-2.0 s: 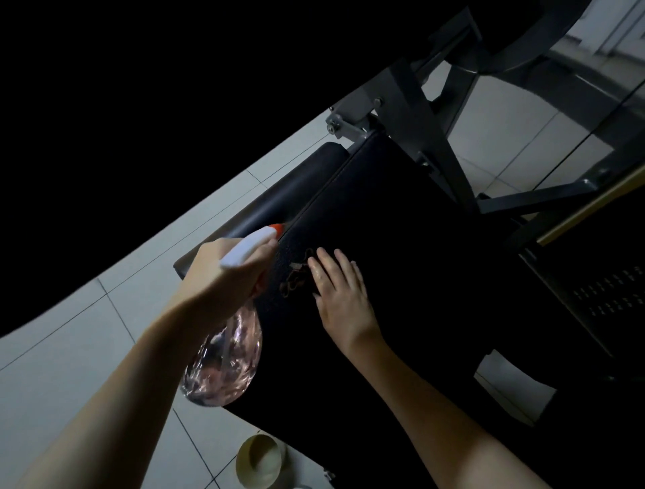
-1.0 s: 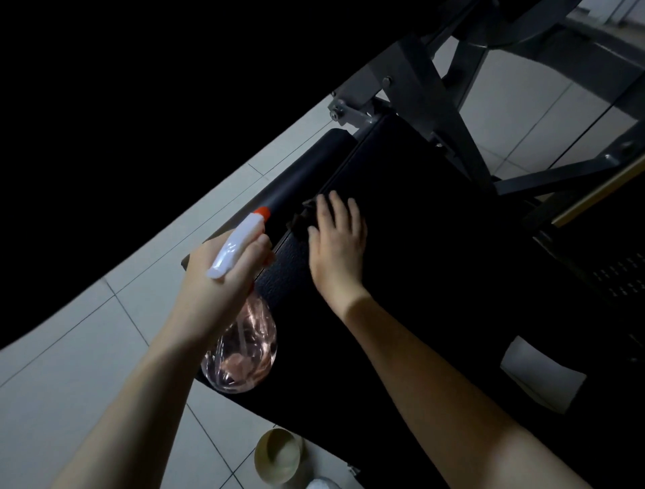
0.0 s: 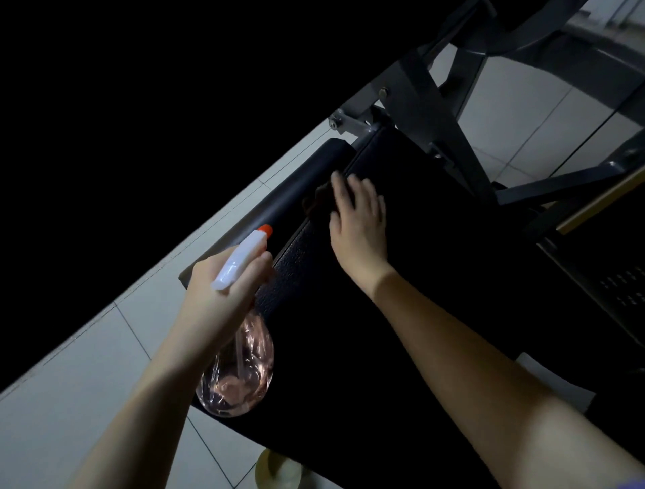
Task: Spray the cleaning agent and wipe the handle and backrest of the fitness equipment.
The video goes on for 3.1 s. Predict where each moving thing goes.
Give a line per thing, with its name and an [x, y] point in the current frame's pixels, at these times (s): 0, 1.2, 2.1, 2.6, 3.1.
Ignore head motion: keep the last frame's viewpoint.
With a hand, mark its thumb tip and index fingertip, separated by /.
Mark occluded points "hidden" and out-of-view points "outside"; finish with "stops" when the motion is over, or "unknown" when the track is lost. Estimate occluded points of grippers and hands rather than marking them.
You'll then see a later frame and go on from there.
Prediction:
pink spray bottle with white and red nozzle: [243, 334] [275, 301] [297, 272] [296, 271] [301, 274]
small dark wiping cloth: [324, 200] [354, 209] [365, 184] [354, 161] [420, 171]
left hand: [268, 254]/[278, 245] [307, 217]/[301, 241] [330, 191]/[321, 221] [327, 193]/[322, 221] [335, 199]/[334, 217]
right hand: [335, 212]/[335, 174] [363, 224]/[362, 205] [374, 197]/[369, 179] [368, 172]/[363, 155] [427, 184]/[429, 165]

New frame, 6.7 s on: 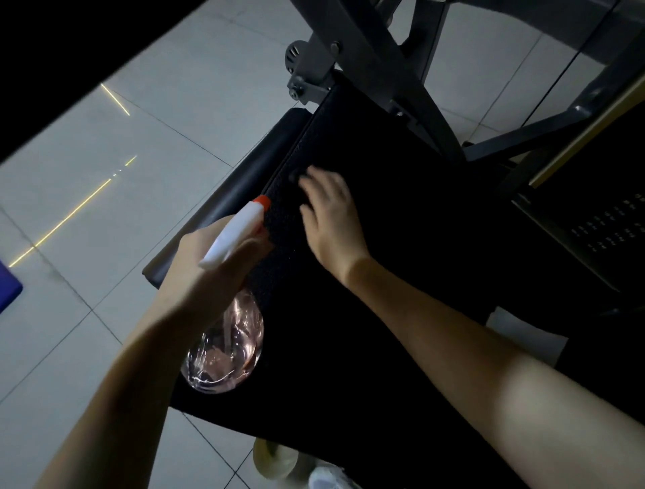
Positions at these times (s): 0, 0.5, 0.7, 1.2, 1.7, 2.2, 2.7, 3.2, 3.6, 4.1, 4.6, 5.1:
small dark wiping cloth: [302, 184] [310, 200] [280, 247] [286, 251] [301, 278] [305, 284] [303, 372] [212, 319] [245, 324] [270, 366] [311, 402] [358, 380]
right hand: [303, 203]/[303, 184] [320, 208]/[318, 186] [295, 264]/[287, 247] [293, 269]/[286, 252] [313, 297]/[306, 273] [316, 299]/[312, 271] [321, 395]/[303, 365] [223, 328]/[215, 297] [259, 328]/[240, 302] [287, 358]/[262, 346] [332, 396]/[303, 390] [370, 392]/[352, 371]

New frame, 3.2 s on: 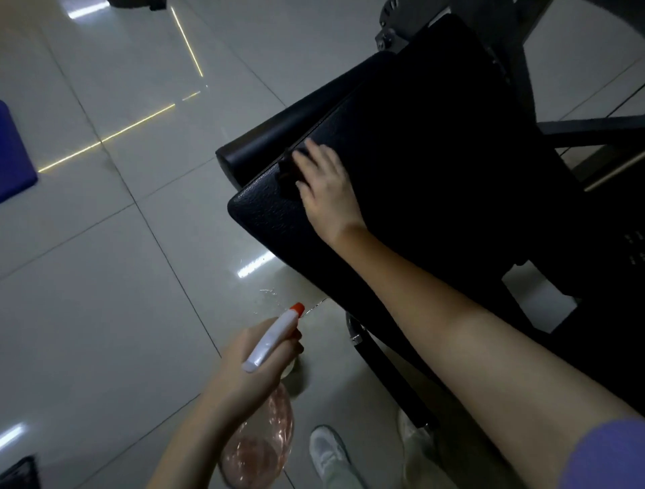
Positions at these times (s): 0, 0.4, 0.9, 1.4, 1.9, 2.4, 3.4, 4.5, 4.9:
pink spray bottle with white and red nozzle: [267, 406] [280, 402] [285, 408] [290, 397] [309, 405] [330, 374] [379, 252] [365, 213] [360, 221]
small dark wiping cloth: [293, 172] [320, 185] [329, 228] [355, 267] [401, 259] [444, 242] [445, 241] [385, 214] [401, 229]
left hand: [295, 341]/[308, 328] [310, 336]/[318, 331] [318, 336]/[324, 337] [324, 325]/[327, 327] [353, 332]/[343, 342] [368, 286]/[359, 317] [444, 169]/[413, 201] [389, 158]/[395, 167] [398, 152]/[375, 176]
right hand: [302, 181]/[300, 156] [333, 188]/[319, 168] [347, 223]/[325, 211] [375, 266]/[351, 254] [410, 269]/[397, 253] [448, 244]/[440, 228] [447, 253]/[445, 232] [391, 221]/[389, 197] [410, 238]/[398, 220]

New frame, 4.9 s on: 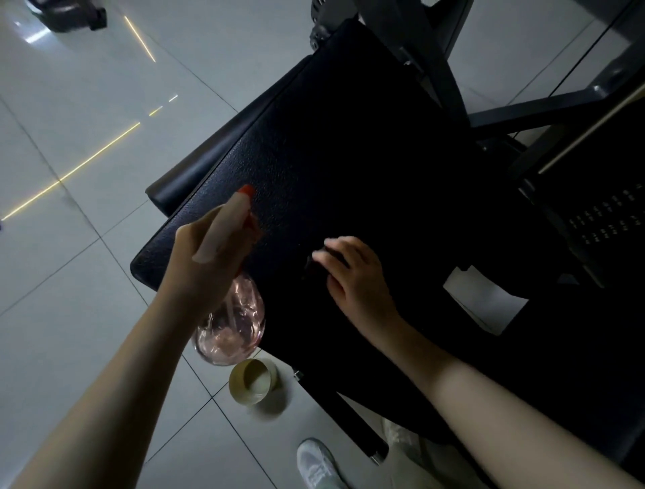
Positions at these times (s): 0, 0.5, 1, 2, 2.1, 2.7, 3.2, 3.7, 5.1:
pink spray bottle with white and red nozzle: [232, 289] [240, 290] [250, 287] [254, 267] [263, 248] [279, 245] [278, 238] [301, 201] [329, 160]
small dark wiping cloth: [321, 262] [355, 218] [353, 257] [363, 228] [389, 225] [348, 221] [341, 196] [400, 152] [415, 124]
left hand: [251, 217]/[258, 228] [260, 216]/[261, 222] [278, 199]/[262, 237] [301, 172]/[282, 221] [306, 158]/[285, 208] [326, 163]/[303, 203] [320, 162]/[302, 201] [339, 108]/[319, 162] [364, 65]/[353, 118]
right hand: [330, 271]/[317, 253] [363, 229]/[354, 204] [363, 268]/[351, 242] [372, 238]/[364, 218] [399, 237]/[386, 219] [364, 242]/[345, 221] [355, 210]/[343, 185] [395, 176]/[400, 146] [418, 135]/[417, 119]

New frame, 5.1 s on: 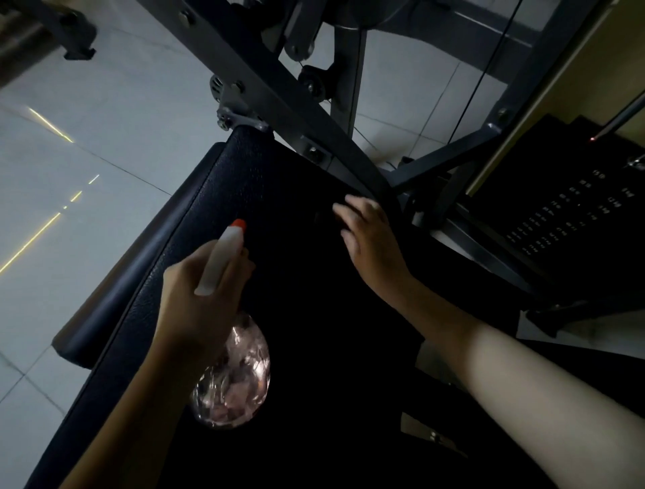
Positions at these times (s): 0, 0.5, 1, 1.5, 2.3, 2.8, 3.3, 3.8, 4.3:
pink spray bottle with white and red nozzle: [235, 338] [239, 339] [251, 353] [246, 416] outside outside outside outside outside
small dark wiping cloth: [335, 216] [368, 205] [379, 231] [389, 224] [390, 231] [411, 247] [399, 287] [358, 357] [304, 410]
left hand: [246, 228]/[257, 264] [253, 251]/[267, 262] [294, 274]/[295, 275] [310, 325]/[304, 348] [298, 433]/[293, 449] [301, 469]/[295, 465] [300, 474]/[302, 470] outside outside
right hand: [341, 228]/[336, 208] [368, 215]/[366, 197] [385, 243]/[380, 227] [396, 231]/[390, 217] [390, 250]/[392, 222] [405, 258]/[410, 235] [393, 297]/[391, 271] [363, 374]/[350, 346] [315, 433]/[298, 407]

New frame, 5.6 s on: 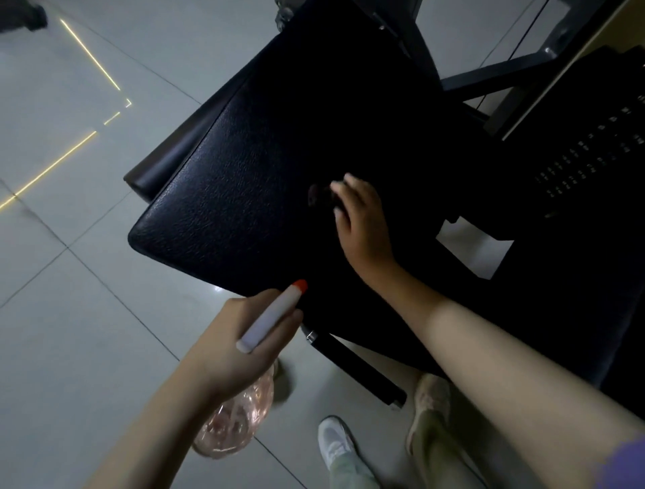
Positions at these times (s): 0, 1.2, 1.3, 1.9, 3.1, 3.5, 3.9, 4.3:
pink spray bottle with white and red nozzle: [245, 388] [270, 382] [266, 383] [251, 405] [324, 390] [331, 346] [358, 297] [412, 220]
small dark wiping cloth: [326, 197] [316, 293] [359, 294] [301, 303] [394, 307] [414, 294] [433, 292] [456, 280]
left hand: [301, 304]/[294, 320] [308, 304]/[310, 308] [305, 304]/[310, 307] [288, 326]/[290, 331] [375, 323]/[359, 339] [370, 275]/[359, 293] [402, 224]/[390, 234] [437, 176]/[448, 165]
right hand: [338, 205]/[336, 185] [334, 312]/[318, 284] [369, 312]/[359, 283] [318, 321]/[305, 292] [388, 325]/[390, 296] [401, 304]/[409, 285] [427, 308]/[425, 288] [446, 288]/[450, 268]

